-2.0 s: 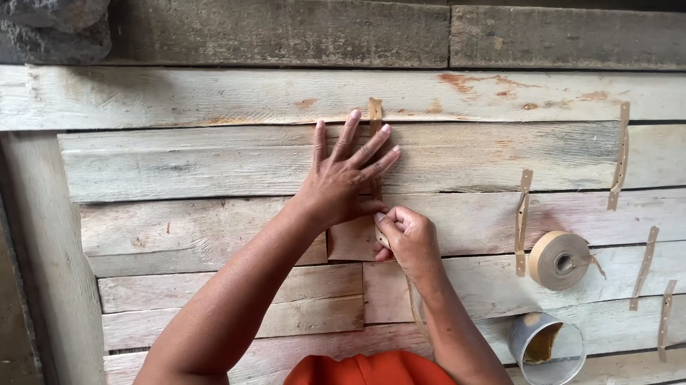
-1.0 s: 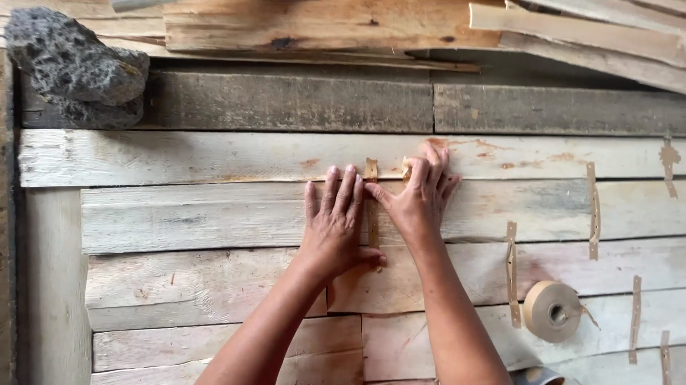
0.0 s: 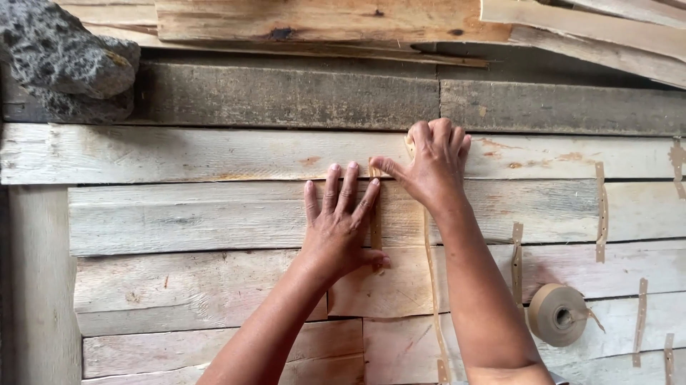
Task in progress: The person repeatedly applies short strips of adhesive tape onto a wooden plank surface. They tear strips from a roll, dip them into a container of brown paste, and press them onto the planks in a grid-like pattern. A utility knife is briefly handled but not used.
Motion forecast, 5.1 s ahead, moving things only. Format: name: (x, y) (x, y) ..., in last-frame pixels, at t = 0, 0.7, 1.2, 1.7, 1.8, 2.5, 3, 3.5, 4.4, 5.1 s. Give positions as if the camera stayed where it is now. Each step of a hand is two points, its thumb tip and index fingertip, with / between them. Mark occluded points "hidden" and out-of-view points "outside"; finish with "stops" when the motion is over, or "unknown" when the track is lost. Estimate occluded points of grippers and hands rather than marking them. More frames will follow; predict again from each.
long strip of perforated brown paper tape: (433, 280) (432, 278) (395, 257) (424, 257) (444, 233) (429, 264) (435, 277) (434, 265) (441, 278) (437, 344)
right hand: (373, 161)/(413, 145) (370, 170)/(413, 146) (335, 97)/(368, 84) (439, 69)/(458, 66) (414, 121)/(457, 104) (364, 168)/(405, 140) (372, 175)/(414, 151) (366, 171)/(399, 140) (376, 183)/(412, 154) (375, 245)/(403, 210)

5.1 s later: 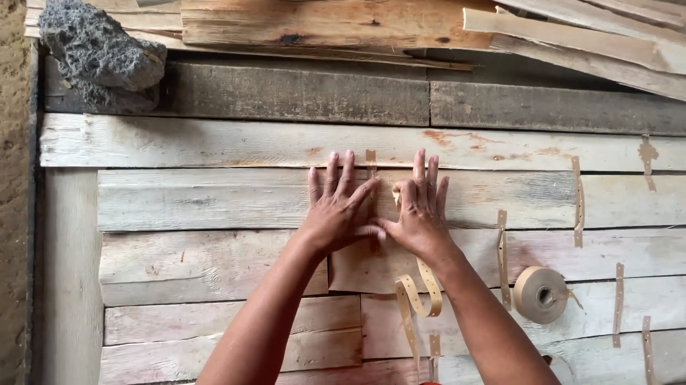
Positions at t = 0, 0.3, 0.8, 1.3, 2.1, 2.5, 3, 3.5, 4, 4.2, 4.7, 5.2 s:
long strip of perforated brown paper tape: (427, 312) (429, 322) (430, 342) (427, 362) outside outside outside outside outside outside outside outside
left hand: (383, 238)/(377, 177) (374, 212)/(379, 179) (375, 236)/(380, 178) (377, 238)/(381, 177) outside outside outside outside outside outside outside outside
right hand: (370, 226)/(396, 193) (372, 225)/(396, 201) (366, 245)/(396, 219) (385, 250)/(412, 233) outside outside outside (643, 376)/(647, 365) outside outside outside/(520, 379) outside

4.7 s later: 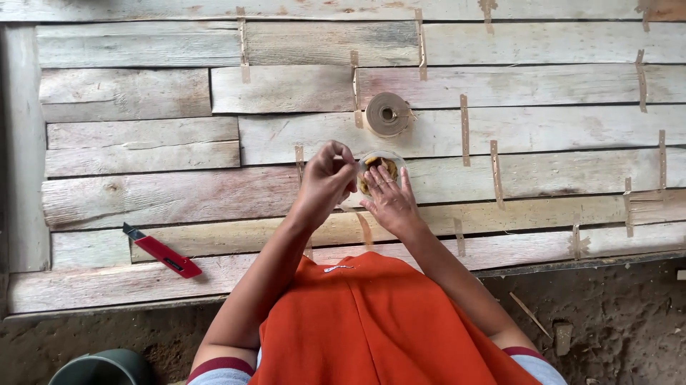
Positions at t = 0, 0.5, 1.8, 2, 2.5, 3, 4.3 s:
long strip of perforated brown paper tape: (359, 198) (283, 250) (174, 144) (184, 131) (196, 124) stops
left hand: (356, 165)/(354, 160) (293, 216)/(292, 213) (146, 83)/(158, 76) (161, 62)/(175, 64) (193, 50)/(192, 48) (200, 52)/(191, 49) (199, 76)/(203, 54)
right hand: (359, 201)/(366, 175) (333, 170)/(316, 165) (167, 136)/(174, 138) (181, 137)/(188, 139) (191, 129)/(199, 133) (199, 131)/(204, 133) (200, 132)/(204, 137)

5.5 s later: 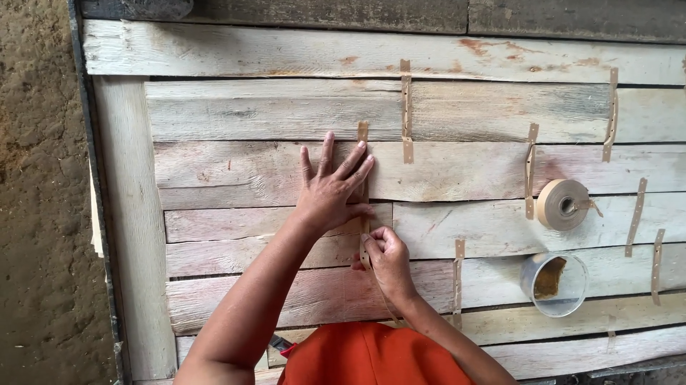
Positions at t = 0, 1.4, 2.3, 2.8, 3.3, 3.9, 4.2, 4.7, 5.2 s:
long strip of perforated brown paper tape: (364, 230) (392, 114) (390, 105) (439, 201) (445, 221) (445, 184) (436, 158) (443, 151) (453, 176)
left hand: (372, 215)/(372, 160) (368, 224)/(358, 146) (367, 225)/(359, 145) (366, 226)/(370, 151) (368, 201)/(370, 150) (366, 198)/(351, 144) (365, 196)/(359, 145) (365, 197)/(360, 144) (367, 189)/(357, 141)
right hand: (363, 236)/(363, 240) (354, 136)/(391, 126) (351, 142)/(393, 118) (363, 187)/(389, 162) (355, 223)/(388, 196) (355, 148)/(393, 136) (351, 134)/(391, 120) (351, 116)/(393, 103) (353, 162)/(391, 141)

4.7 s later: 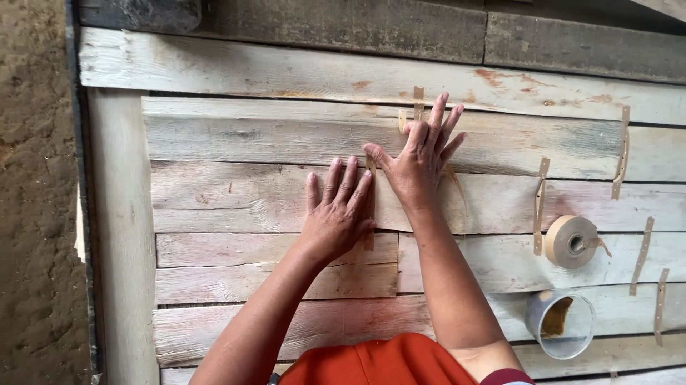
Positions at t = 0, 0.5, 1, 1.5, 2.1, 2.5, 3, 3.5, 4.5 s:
long strip of perforated brown paper tape: (457, 187) (467, 214) (474, 264) outside (592, 351) (591, 330) (613, 335) (594, 339) outside
left hand: (373, 228)/(370, 174) (376, 221)/(368, 171) (349, 235)/(379, 191) outside/(467, 378) (577, 369)/(577, 350) (576, 339)/(570, 327) (593, 357)/(584, 340) (603, 369)/(600, 353) outside
right hand: (363, 145)/(406, 134) (361, 192)/(403, 173) (361, 291)/(389, 270) outside (651, 345)/(661, 340) (586, 376)/(593, 344) (545, 363)/(577, 334) (538, 357)/(555, 320) outside

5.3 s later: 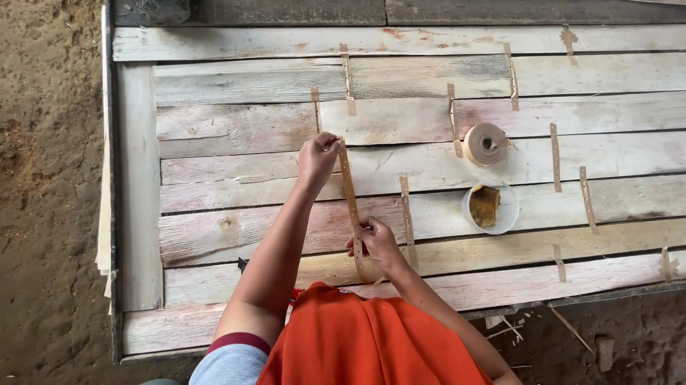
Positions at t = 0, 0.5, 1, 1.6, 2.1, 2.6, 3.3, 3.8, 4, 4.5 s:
long strip of perforated brown paper tape: (353, 212) (350, 201) (349, 200) (348, 202) (347, 196) (349, 196) (349, 210) stops
left hand: (343, 144)/(340, 142) (341, 138)/(335, 136) (345, 140)/(348, 128) (346, 153)/(345, 130) (349, 168)/(346, 130) (353, 172)/(353, 150) (353, 183)/(354, 163) (354, 198)/(354, 162) (353, 204)/(354, 161) (353, 206)/(354, 161)
right hand: (354, 224)/(354, 228) (348, 210)/(347, 212) (347, 204)/(347, 212) (344, 206)/(344, 213) (346, 205)/(347, 212) (339, 201)/(340, 209) (351, 207)/(351, 216) (340, 201)/(341, 211) (347, 204)/(346, 211) (347, 200)/(345, 210)

